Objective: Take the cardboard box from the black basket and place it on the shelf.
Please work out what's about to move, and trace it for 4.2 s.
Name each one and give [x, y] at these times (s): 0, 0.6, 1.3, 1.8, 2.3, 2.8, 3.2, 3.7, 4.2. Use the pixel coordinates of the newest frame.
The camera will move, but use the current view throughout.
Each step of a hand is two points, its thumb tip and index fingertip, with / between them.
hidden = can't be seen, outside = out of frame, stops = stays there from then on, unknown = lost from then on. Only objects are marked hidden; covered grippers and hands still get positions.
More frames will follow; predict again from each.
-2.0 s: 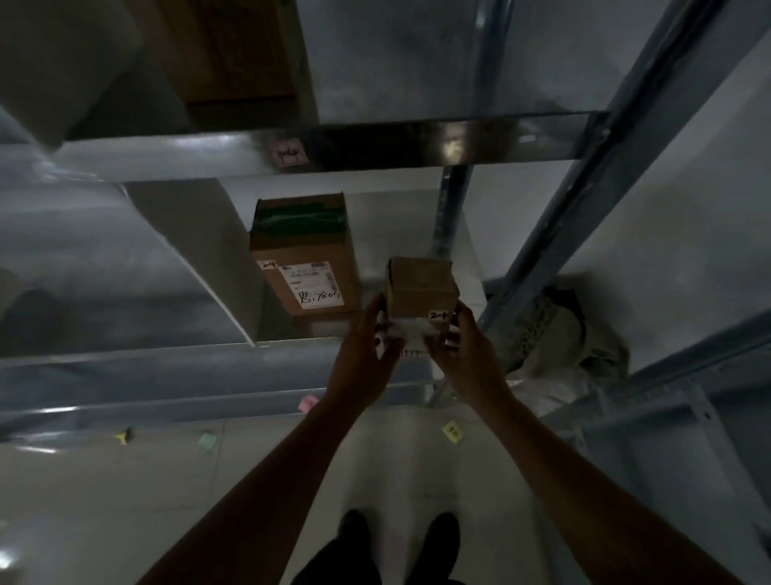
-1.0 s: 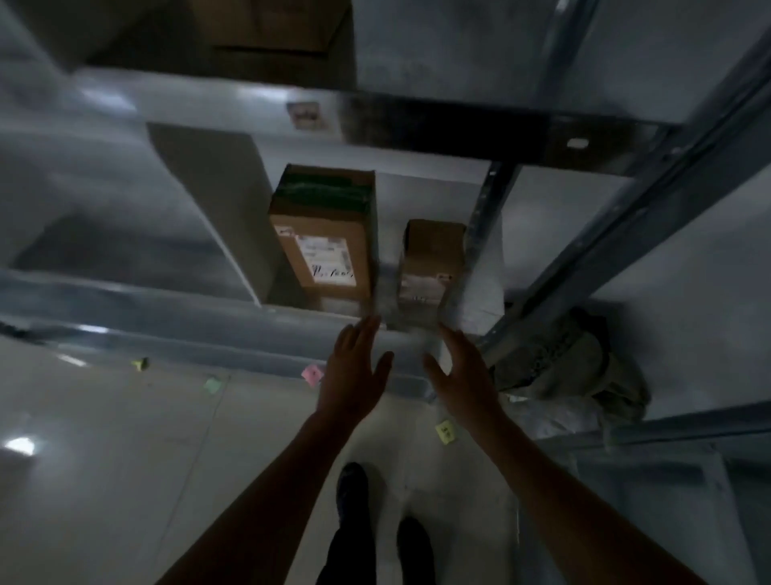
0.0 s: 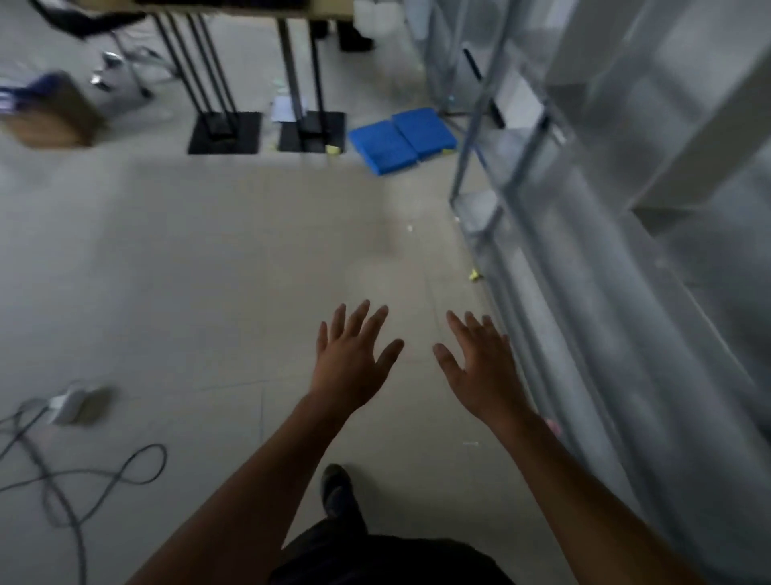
left hand: [398, 341]/[380, 302] [291, 182]/[272, 159] [231, 59]/[211, 46] outside outside outside outside outside outside
right hand: [439, 343]/[452, 310] [332, 174]/[340, 154] [267, 57]/[271, 45] outside outside outside outside outside outside

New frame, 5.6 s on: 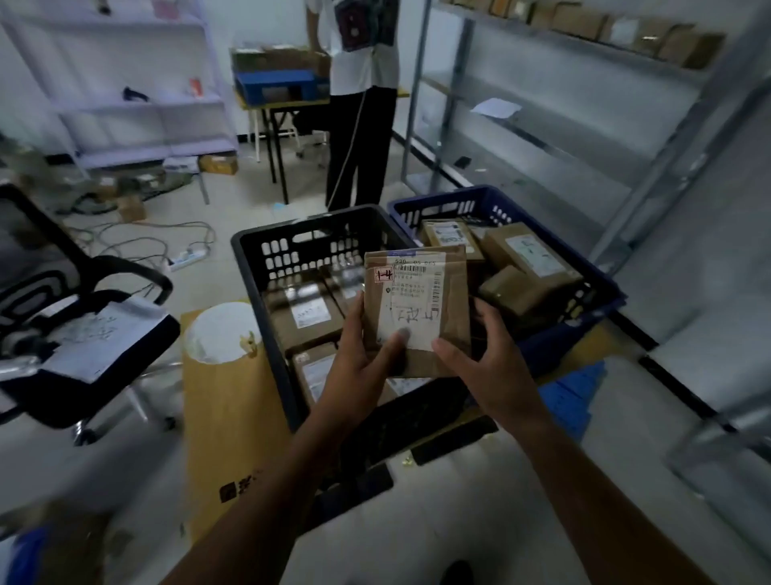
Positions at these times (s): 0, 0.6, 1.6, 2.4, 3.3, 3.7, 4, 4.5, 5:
cardboard box with 1-4 sticker: [417, 311] outside hidden hidden hidden hidden hidden hidden hidden
left hand: [406, 335]/[376, 289] outside outside unknown
right hand: [436, 340]/[464, 295] outside unknown

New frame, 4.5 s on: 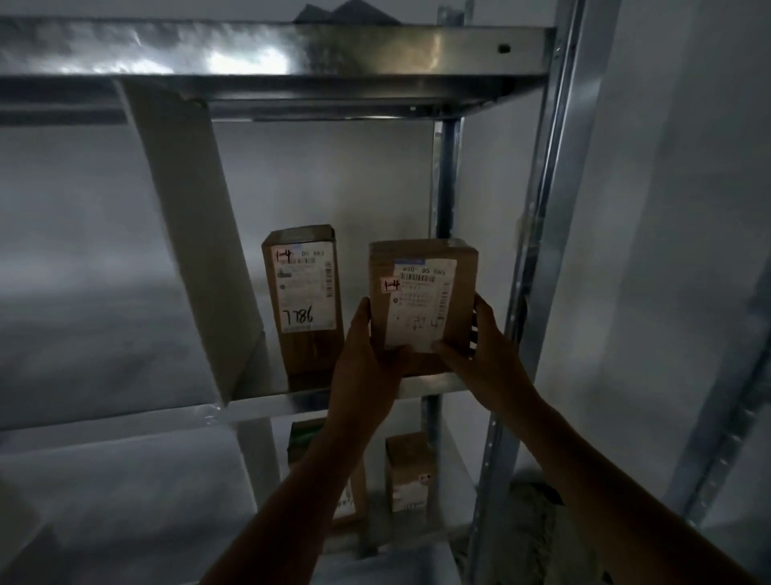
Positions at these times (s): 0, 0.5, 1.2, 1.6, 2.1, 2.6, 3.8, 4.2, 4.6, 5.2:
cardboard box with 1-4 sticker: [422, 304] [422, 302] [441, 323] hidden hidden hidden hidden hidden hidden hidden
left hand: [409, 347]/[379, 299] [409, 343]/[370, 303] outside unknown
right hand: [432, 346]/[461, 289] [434, 340]/[472, 286] outside/[351, 569] outside unknown

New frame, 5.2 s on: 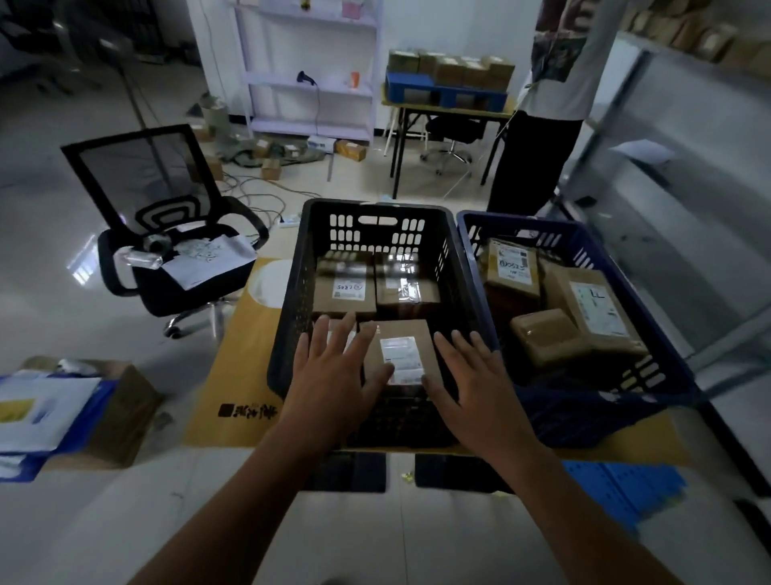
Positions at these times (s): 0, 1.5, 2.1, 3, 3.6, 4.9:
wide cardboard box with 2-3 sticker: [401, 356] [410, 363] [409, 357] [400, 270] [512, 394] hidden
left hand: [388, 364]/[370, 315] [398, 341]/[394, 311] [406, 355]/[390, 306] [376, 253]/[368, 237] [431, 317]/[444, 293] unknown
right hand: [427, 372]/[439, 328] [431, 324]/[442, 290] [426, 332]/[435, 300] [418, 262]/[443, 222] [534, 417]/[604, 402] unknown

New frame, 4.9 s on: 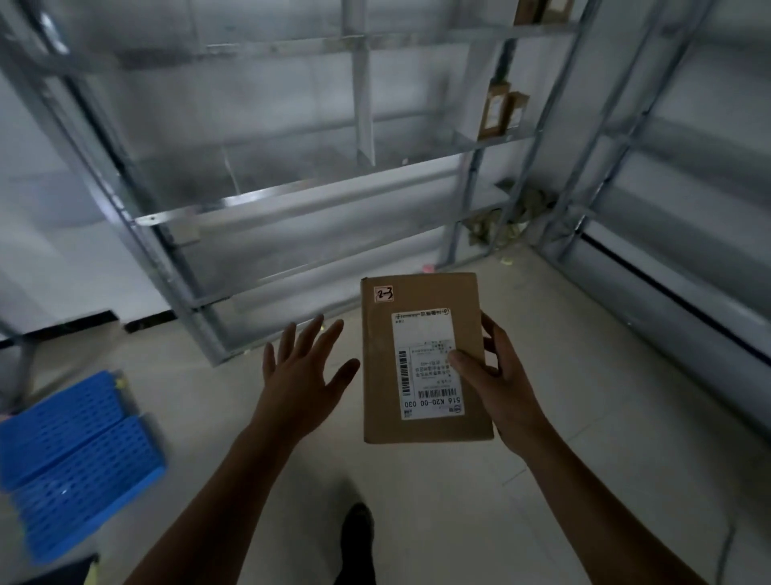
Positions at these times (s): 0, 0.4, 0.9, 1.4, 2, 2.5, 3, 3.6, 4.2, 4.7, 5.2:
wide cardboard box with 2-3 sticker: [425, 357] [408, 205] [453, 149] [483, 111] [429, 82] [414, 77] [409, 91] [413, 92] [411, 100] hidden hidden
left hand: [352, 363]/[335, 317] [369, 255]/[357, 230] [411, 210]/[400, 190] [439, 165]/[423, 159] [429, 135]/[412, 127] [410, 122]/[392, 113] [401, 132]/[377, 123] [403, 138]/[380, 133] [397, 212]/[373, 218] [357, 311]/[331, 336] [206, 461]/[159, 525]
right hand: [452, 357]/[475, 310] [441, 238]/[466, 218] [472, 181]/[485, 172] [486, 149]/[492, 144] [442, 118]/[446, 113] [421, 102]/[421, 100] [409, 130]/[410, 117] [420, 138]/[417, 133] [400, 196]/[385, 193] [352, 281]/[321, 283] [191, 414]/[139, 432]

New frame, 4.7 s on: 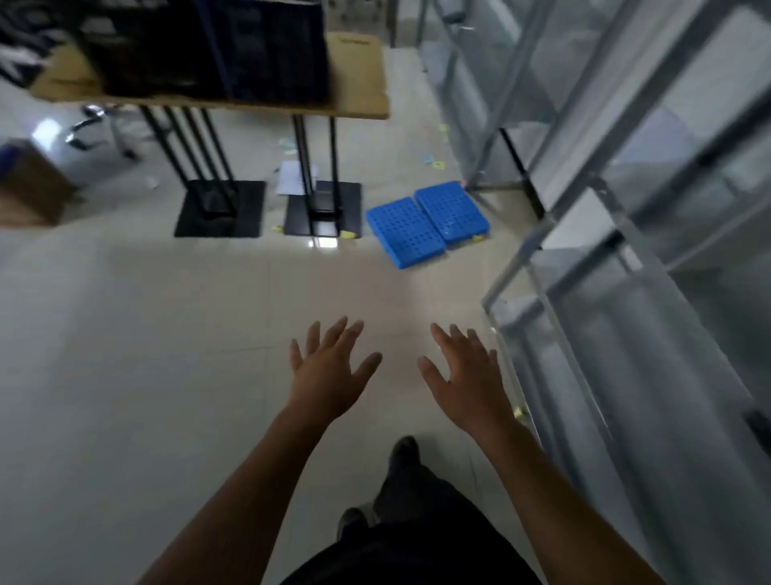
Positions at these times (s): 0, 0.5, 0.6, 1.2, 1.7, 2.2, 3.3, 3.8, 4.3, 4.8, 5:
narrow cardboard box with 2-3 sticker: hidden hidden hidden hidden outside outside outside outside outside outside [145, 103]
left hand: [370, 347]/[351, 312] [248, 185]/[224, 165] [230, 158]/[204, 138] [114, 46]/[85, 29] outside outside outside outside outside [129, 4]/[184, 8] [164, 102]/[224, 99]
right hand: [417, 348]/[430, 315] [291, 179]/[299, 159] [277, 154]/[283, 136] [156, 37]/[163, 18] outside outside outside outside outside outside [128, 105]/[192, 113]

